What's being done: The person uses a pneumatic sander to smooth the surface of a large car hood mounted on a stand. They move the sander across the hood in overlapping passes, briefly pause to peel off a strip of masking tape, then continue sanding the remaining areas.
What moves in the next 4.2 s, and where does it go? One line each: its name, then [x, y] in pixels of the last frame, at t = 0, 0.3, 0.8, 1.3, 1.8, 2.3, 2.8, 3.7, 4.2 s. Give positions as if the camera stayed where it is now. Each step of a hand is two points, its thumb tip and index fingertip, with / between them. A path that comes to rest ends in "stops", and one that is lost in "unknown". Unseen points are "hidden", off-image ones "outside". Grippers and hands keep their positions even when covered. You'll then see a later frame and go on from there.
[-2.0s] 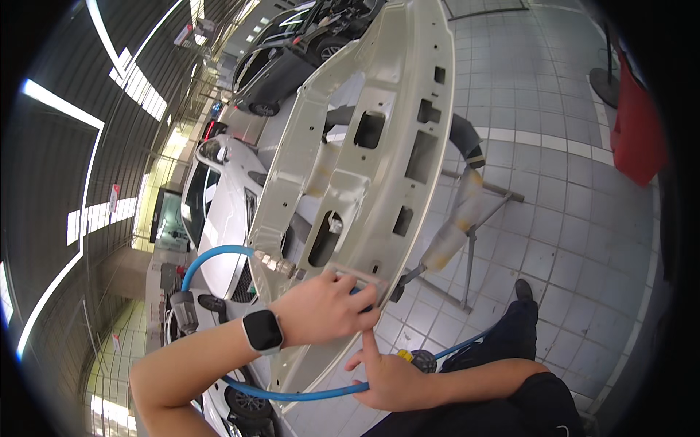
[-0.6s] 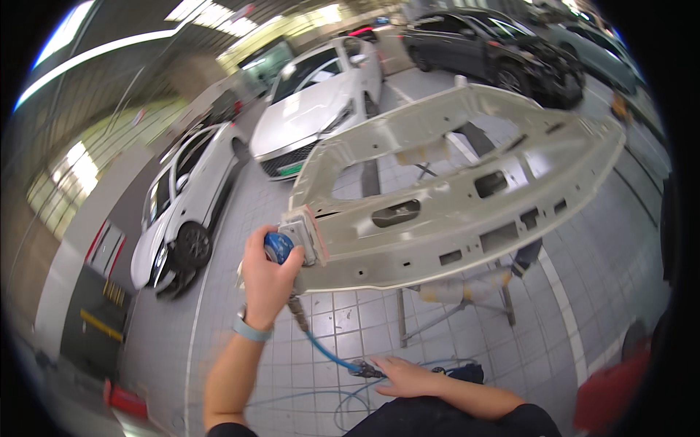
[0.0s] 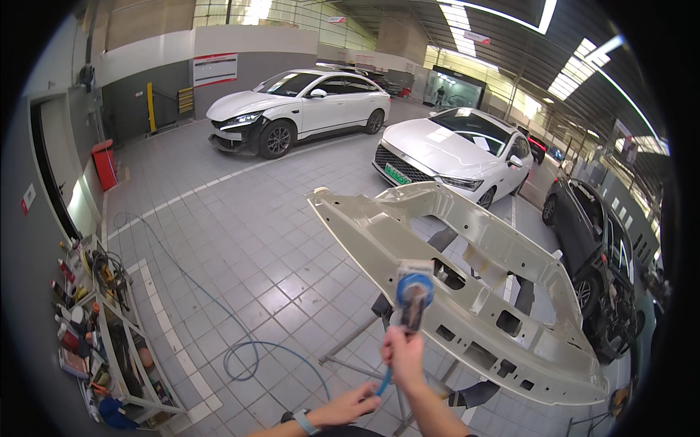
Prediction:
blue pneumatic sander: [415, 288] [424, 284] [421, 291] [443, 287] [437, 298] [431, 300] [406, 287] [331, 207] [355, 237]
blue air hose: [384, 385] [452, 413] [467, 413] [436, 420] outside [505, 424] [524, 368] [455, 304] [482, 338]
left hand: [382, 403]/[379, 383] [408, 436]/[422, 420] outside/[438, 420] outside/[406, 434] outside outside [501, 397]/[491, 400] [427, 336]/[427, 344] [451, 368]/[445, 372]
right hand: [390, 327]/[391, 340] [437, 303]/[435, 320] [436, 311]/[440, 320] [459, 313]/[475, 293] [452, 319]/[440, 274] [450, 315]/[424, 293] [423, 296]/[394, 285] [345, 216]/[321, 203] [369, 245]/[344, 232]

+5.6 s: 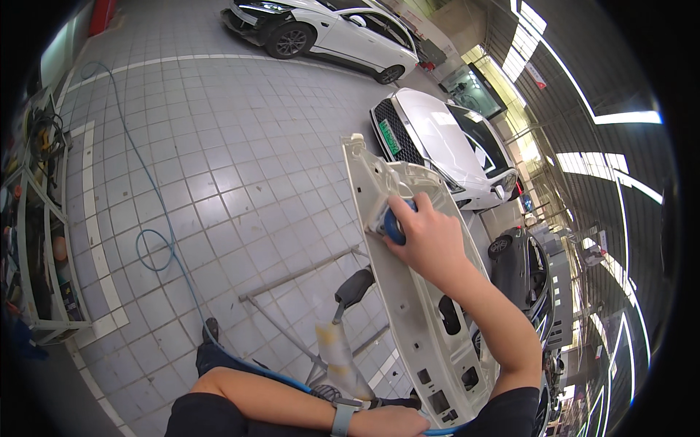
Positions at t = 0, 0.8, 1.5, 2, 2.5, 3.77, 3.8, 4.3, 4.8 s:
blue pneumatic sander: [394, 220] [428, 350] [398, 263] [380, 197] [414, 330] [439, 266] [444, 283] [269, 348] [258, 227]
blue air hose: [441, 432] [302, 399] [259, 359] outside [264, 373] [273, 351] [257, 343] [186, 178] [179, 149]
left hand: outside/[408, 434] outside outside outside outside [213, 319]/[224, 324] [223, 317]/[236, 326] [200, 324]/[234, 326] [222, 238]/[244, 234]
right hand: [392, 239]/[394, 205] [422, 361]/[433, 339] [389, 280]/[406, 250] [375, 213]/[386, 178] [402, 349]/[420, 319] [414, 266]/[464, 264] [423, 284]/[477, 287] [262, 332]/[281, 377] [237, 204]/[264, 236]

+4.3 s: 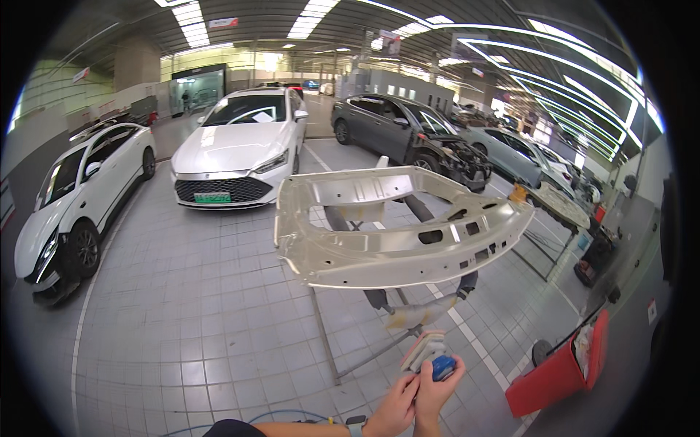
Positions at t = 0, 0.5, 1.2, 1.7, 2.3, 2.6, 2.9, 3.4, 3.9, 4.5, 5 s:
blue pneumatic sander: [435, 361] [341, 361] [212, 288] [234, 201] [301, 236] [322, 254] [324, 262] [321, 256] [306, 232] [299, 216] [313, 230]
blue air hose: [295, 413] [251, 418] [245, 365] [243, 314] [242, 273] [254, 266] [257, 263] [253, 265] [251, 246] [247, 227] [252, 223]
left hand: [416, 402]/[421, 380] [346, 387]/[341, 371] [213, 286]/[210, 281] [233, 197]/[236, 191] [294, 242]/[312, 233] [315, 256]/[335, 250] [313, 263]/[336, 260] [310, 256]/[332, 251] [297, 235]/[313, 228] [292, 218]/[306, 214] [304, 232]/[321, 227]
right hand: [426, 364]/[451, 356] [323, 374]/[351, 358] [241, 380]/[251, 365] [264, 359]/[269, 369] [235, 284]/[240, 300] [243, 277]/[246, 295] [247, 273]/[251, 291] [246, 278]/[252, 296] [247, 254]/[250, 272] [243, 232]/[245, 248] [244, 228]/[244, 242]

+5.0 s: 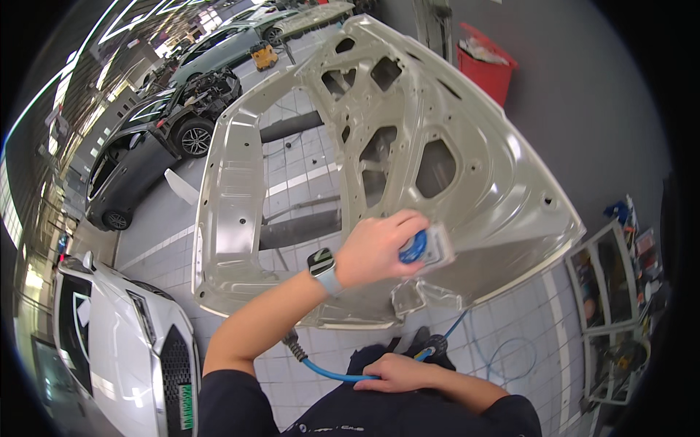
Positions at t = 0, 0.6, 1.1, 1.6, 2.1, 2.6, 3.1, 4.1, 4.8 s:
blue pneumatic sander: [421, 247] [297, 287] [252, 286] [386, 274] [248, 288] [242, 289] [363, 259] [241, 272] [351, 260]
blue air hose: [334, 376] [226, 362] [211, 353] [237, 332] [197, 352] [192, 355] [255, 349] [194, 321] [232, 322]
left hand: [416, 266]/[422, 230] [292, 301]/[298, 276] [249, 298]/[253, 276] [380, 284]/[392, 256] [246, 300]/[248, 277] [240, 300]/[242, 279] [360, 270]/[373, 239] [236, 281]/[252, 265] [344, 267]/[365, 252]
right hand: [357, 390]/[374, 385] [241, 375]/[262, 379] [225, 364]/[245, 367] [242, 354]/[260, 361] [211, 362]/[230, 363] [206, 367]/[223, 367] [267, 368]/[287, 371] [207, 334]/[216, 334] [237, 339]/[246, 339]

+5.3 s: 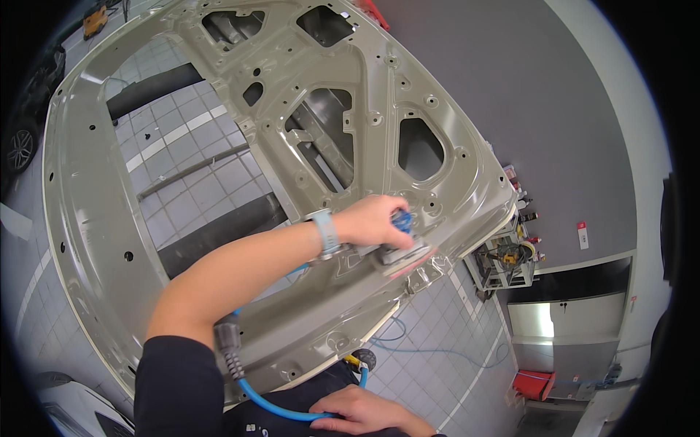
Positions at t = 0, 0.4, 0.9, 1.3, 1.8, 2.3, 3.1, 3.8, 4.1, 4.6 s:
blue pneumatic sander: [402, 236] [375, 252] [401, 240] [414, 236] [448, 218] [475, 163] [420, 76] [473, 170] [451, 207] [459, 220]
blue air hose: [279, 412] [273, 415] [277, 406] [286, 400] [318, 390] [372, 354] [397, 296] [424, 355] [450, 382] [453, 381]
left hand: [409, 249]/[404, 218] [380, 265]/[378, 235] [407, 251]/[403, 224] [419, 246]/[416, 217] [442, 229]/[452, 200] [474, 171]/[480, 148] [429, 81]/[421, 57] [466, 183]/[480, 155] [445, 224]/[457, 194] [462, 229]/[457, 198]
right hand: [314, 427]/[312, 417] [310, 426]/[306, 417] [311, 421]/[308, 414] [322, 417]/[320, 408] [353, 402]/[345, 396] [396, 371]/[383, 365] [419, 320]/[406, 316] [444, 350]/[428, 349] [462, 366]/[452, 364] [467, 366]/[455, 364]

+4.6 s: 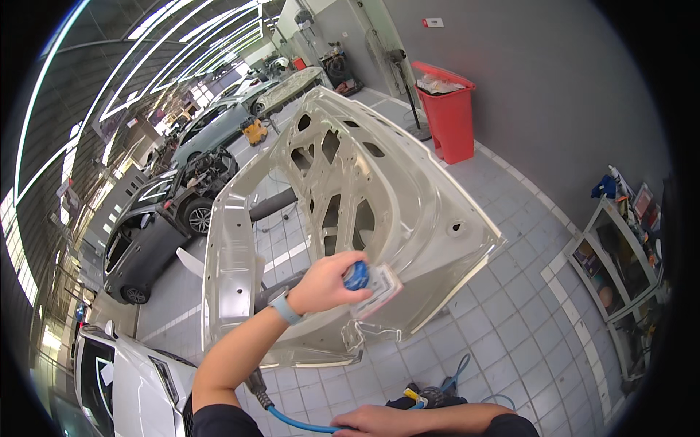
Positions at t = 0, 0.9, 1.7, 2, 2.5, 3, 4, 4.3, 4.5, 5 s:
blue pneumatic sander: [365, 284] [424, 224] [414, 232] [411, 192] [406, 205] [384, 164] [339, 117] [326, 109] [322, 105] [314, 100]
blue air hose: [302, 426] [310, 413] [333, 420] [470, 395] [552, 302] [528, 204] [429, 127] [406, 111] [398, 106] [376, 103]
left hand: [369, 294]/[367, 263] [431, 229]/[418, 205] [420, 237]/[403, 215] [424, 186]/[393, 177] [421, 198]/[386, 200] [396, 158]/[370, 162] [345, 113]/[330, 118] [332, 105]/[318, 110] [327, 101]/[313, 106] [318, 96]/[306, 101]
right hand: [335, 436]/[342, 433] [335, 430]/[334, 424] [393, 425]/[395, 421] [516, 374]/[503, 376] [564, 269]/[553, 279] [536, 185]/[528, 194] [441, 117]/[438, 125] [416, 103]/[412, 108] [407, 99]/[404, 105] [382, 96]/[380, 102]

